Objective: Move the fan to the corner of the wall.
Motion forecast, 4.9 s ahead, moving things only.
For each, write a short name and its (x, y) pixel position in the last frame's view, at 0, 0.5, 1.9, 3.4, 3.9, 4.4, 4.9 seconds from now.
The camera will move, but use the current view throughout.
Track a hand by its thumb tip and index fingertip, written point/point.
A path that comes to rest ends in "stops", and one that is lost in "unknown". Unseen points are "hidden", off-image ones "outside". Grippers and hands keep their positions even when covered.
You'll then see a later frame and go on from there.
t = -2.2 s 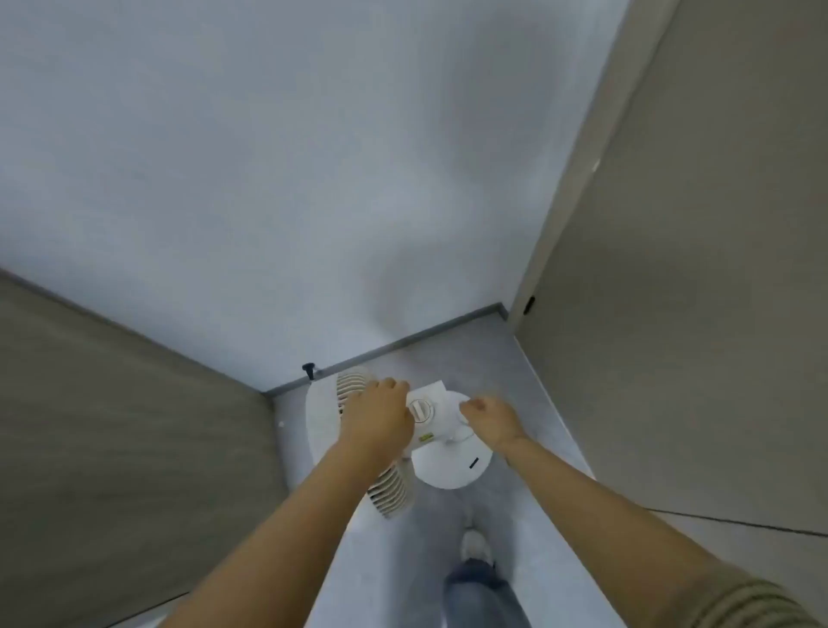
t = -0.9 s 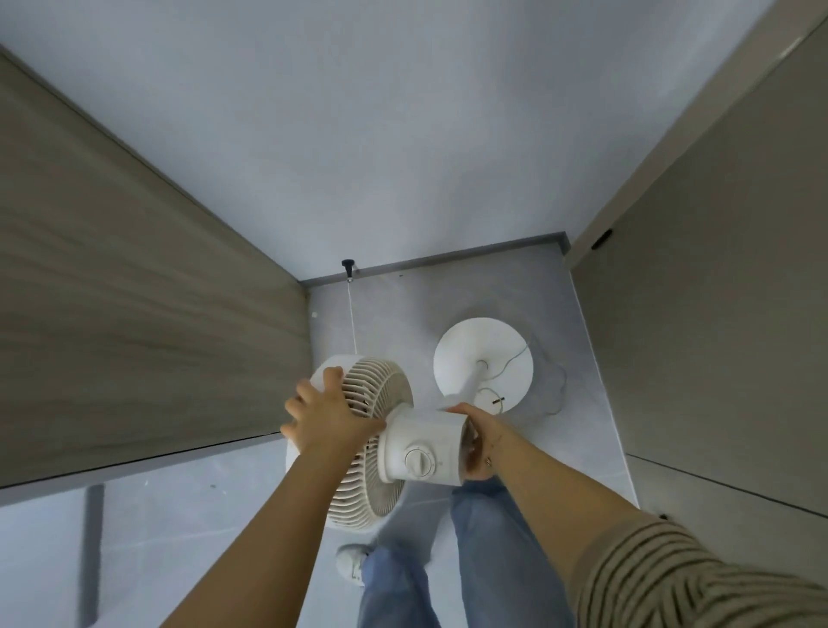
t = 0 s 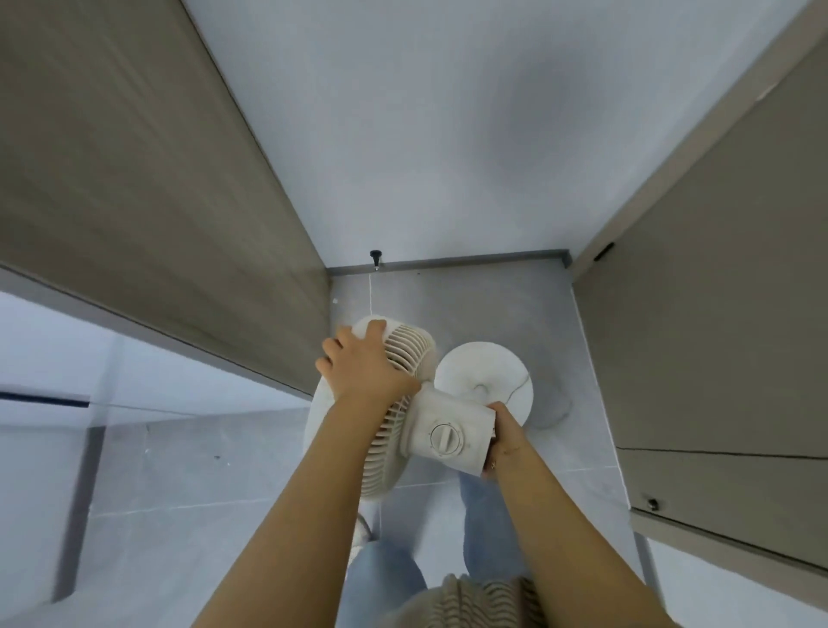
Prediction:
white pedestal fan: (419, 422) (281, 559) outside outside outside outside outside
left hand: (416, 379)/(380, 321) (273, 508)/(238, 404) outside outside outside outside outside
right hand: (478, 410)/(471, 418) (377, 510)/(367, 502) outside outside outside outside outside

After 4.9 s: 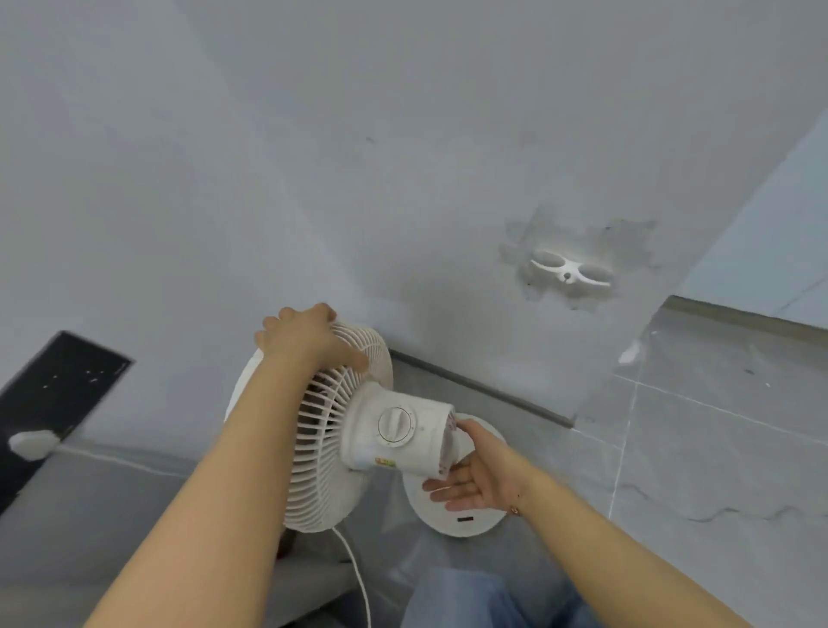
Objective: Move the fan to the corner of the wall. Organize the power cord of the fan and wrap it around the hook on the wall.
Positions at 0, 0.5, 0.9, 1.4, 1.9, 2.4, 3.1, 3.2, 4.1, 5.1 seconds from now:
white pedestal fan: (370, 427) (338, 440) (333, 446) (355, 387) (351, 395) stops
white power cord with plug: (712, 517) (712, 517) (712, 517) (712, 517) (562, 473) (610, 385) (564, 388) (549, 367) (524, 455) (558, 431)
left hand: (364, 364)/(332, 315) (433, 488)/(426, 441) (411, 490)/(424, 444) (434, 431)/(443, 397) (472, 481)/(473, 442) (547, 458)/(541, 476) (490, 453)/(478, 475) (454, 440)/(443, 454) (534, 460)/(546, 469) (543, 503)/(538, 529)
right hand: (450, 424)/(430, 472) (540, 601)/(524, 597) (587, 617)/(564, 592) (598, 517)/(582, 511) (600, 493)/(587, 487) (586, 505)/(576, 485) (622, 449)/(612, 449) (649, 465)/(647, 456) (569, 542)/(565, 551) (638, 460)/(627, 465)

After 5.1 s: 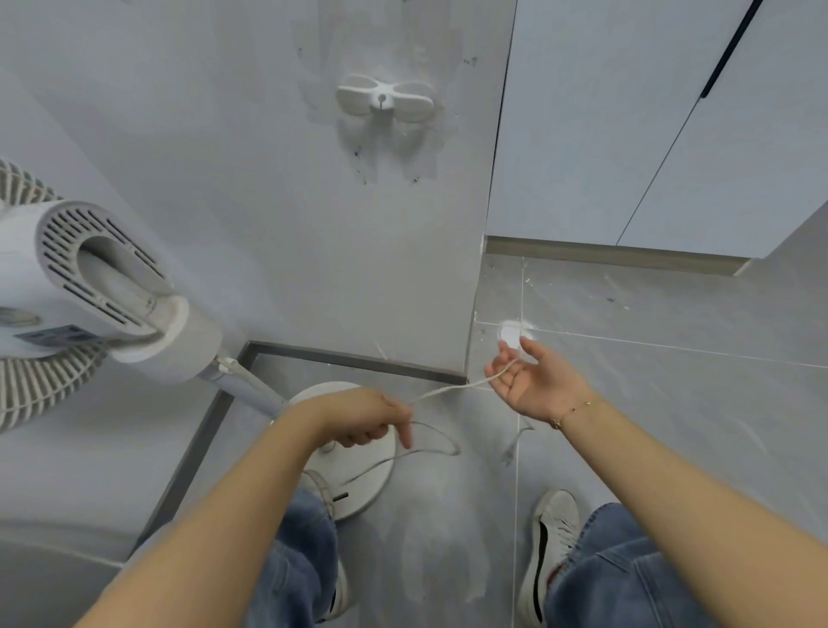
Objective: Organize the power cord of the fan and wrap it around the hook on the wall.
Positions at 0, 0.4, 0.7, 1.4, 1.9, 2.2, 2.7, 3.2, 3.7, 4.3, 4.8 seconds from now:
white power cord with plug: (453, 387) (459, 378) (536, 411) (422, 385) (428, 323) (387, 228) (384, 130) (389, 93) (382, 94) (386, 92) (394, 92)
left hand: (413, 413)/(410, 448) (321, 380)/(324, 386) (379, 352)/(389, 357) (378, 308)/(391, 302) (374, 249)/(393, 257) (376, 193)/(398, 191) (383, 142)/(403, 144) (386, 107)/(407, 115) (378, 104)/(394, 115) (377, 109)/(391, 113) (380, 108)/(386, 108)
right hand: (514, 339)/(502, 343) (588, 343)/(583, 336) (534, 325)/(523, 345) (453, 400)/(461, 427) (501, 304)/(483, 299) (509, 313)/(489, 312) (450, 126)/(437, 121) (387, 78)/(392, 74) (380, 82)/(385, 62) (375, 77)/(380, 76) (382, 71)/(389, 58)

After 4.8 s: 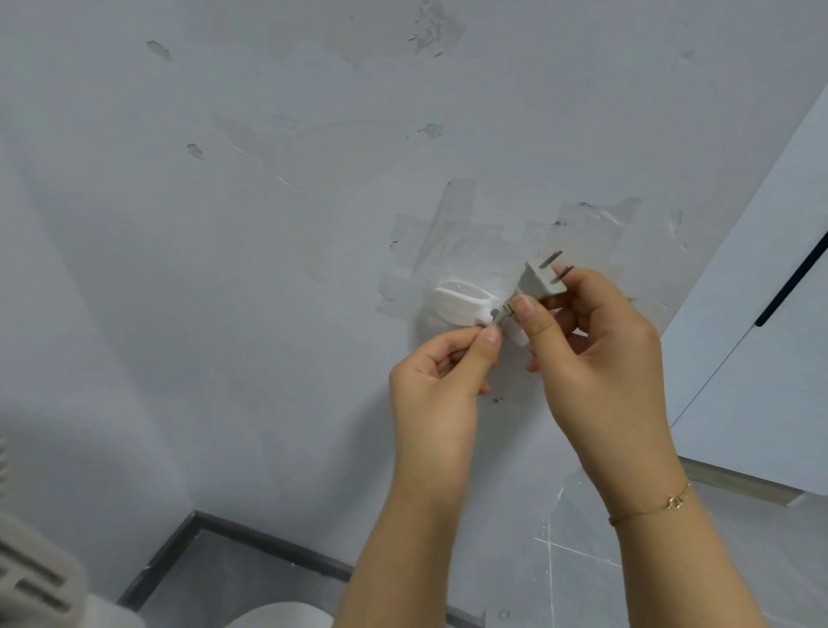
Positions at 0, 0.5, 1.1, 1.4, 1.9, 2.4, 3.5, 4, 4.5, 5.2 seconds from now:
white power cord with plug: (507, 308) (501, 313) (502, 313) (493, 323) (465, 335) (414, 298) (515, 299) (482, 446) outside (537, 319)
left hand: (493, 329)/(501, 331) (487, 336)/(492, 333) (489, 339)/(496, 331) (483, 352)/(493, 348) (411, 346)/(434, 354) (408, 276)/(414, 300) (542, 220)/(524, 281) (601, 255)/(606, 313) (589, 267)/(602, 334) (573, 367)/(605, 373)
right hand: (516, 295)/(524, 280) (508, 294)/(517, 297) (511, 294)/(513, 283) (502, 296)/(501, 267) (521, 317)/(541, 258) (538, 374)/(536, 314) (598, 460)/(631, 377) (604, 467)/(643, 379) (637, 469)/(650, 383) (633, 469)/(628, 396)

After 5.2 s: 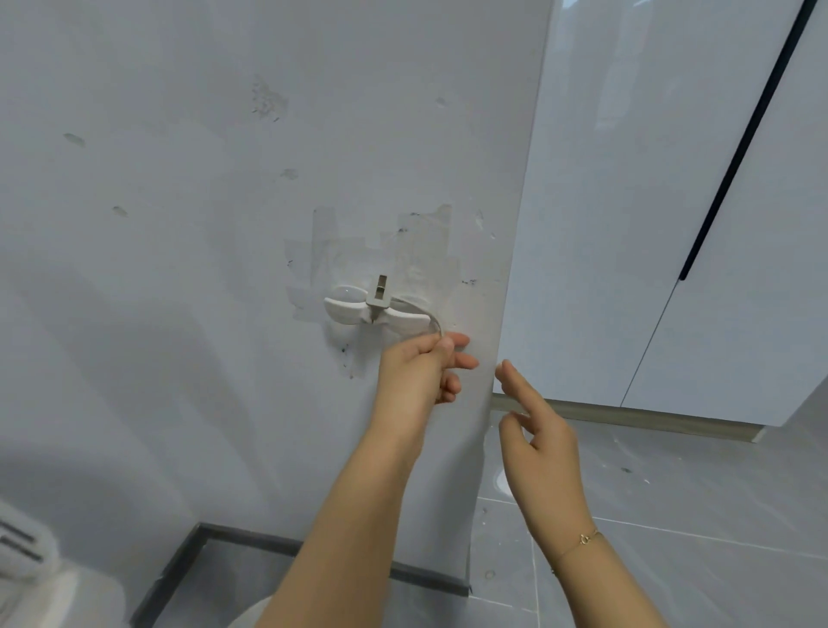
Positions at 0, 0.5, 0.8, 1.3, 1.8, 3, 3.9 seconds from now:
white power cord with plug: (411, 307) (383, 329) (329, 359) (342, 306) (363, 296) (405, 296) (381, 314)
left hand: (446, 341)/(470, 342) (382, 346)/(380, 372) (336, 309)/(330, 322) (336, 286)/(335, 297) (329, 266)/(356, 276) (451, 315)/(471, 327) (371, 341)/(380, 353)
right hand: (509, 417)/(499, 358) (488, 386)/(498, 351) (477, 372)/(488, 348) (488, 370)/(497, 353) stops

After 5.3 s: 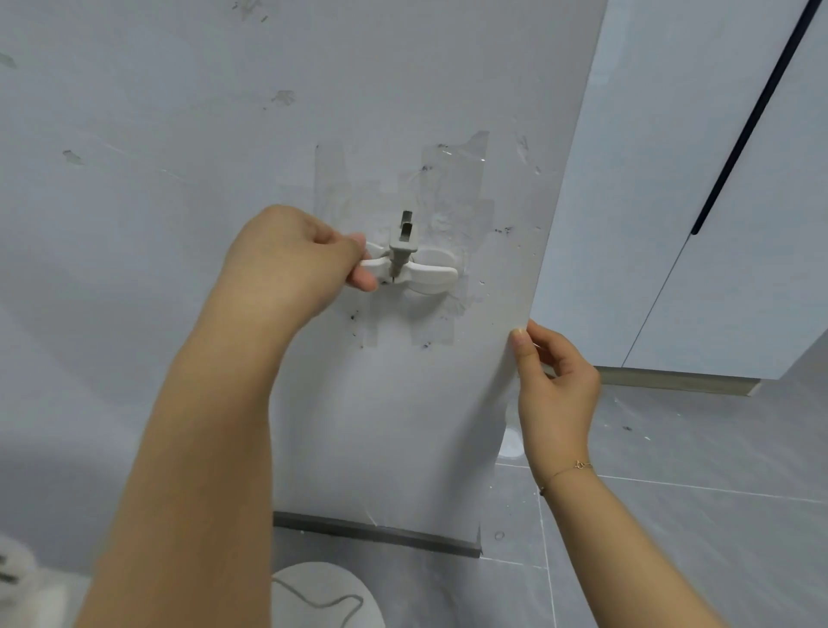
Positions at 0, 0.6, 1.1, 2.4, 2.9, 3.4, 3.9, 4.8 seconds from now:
white power cord with plug: (396, 255) (401, 251) (428, 252) (401, 259) (393, 271) (370, 301) (352, 257) (390, 251)
left hand: (365, 228)/(376, 273) (387, 168)/(416, 204) (419, 165)/(471, 217) (454, 290)/(474, 310) (376, 297)/(389, 320) (344, 293)/(327, 329) (308, 246)/(326, 254) (345, 239)/(365, 247)

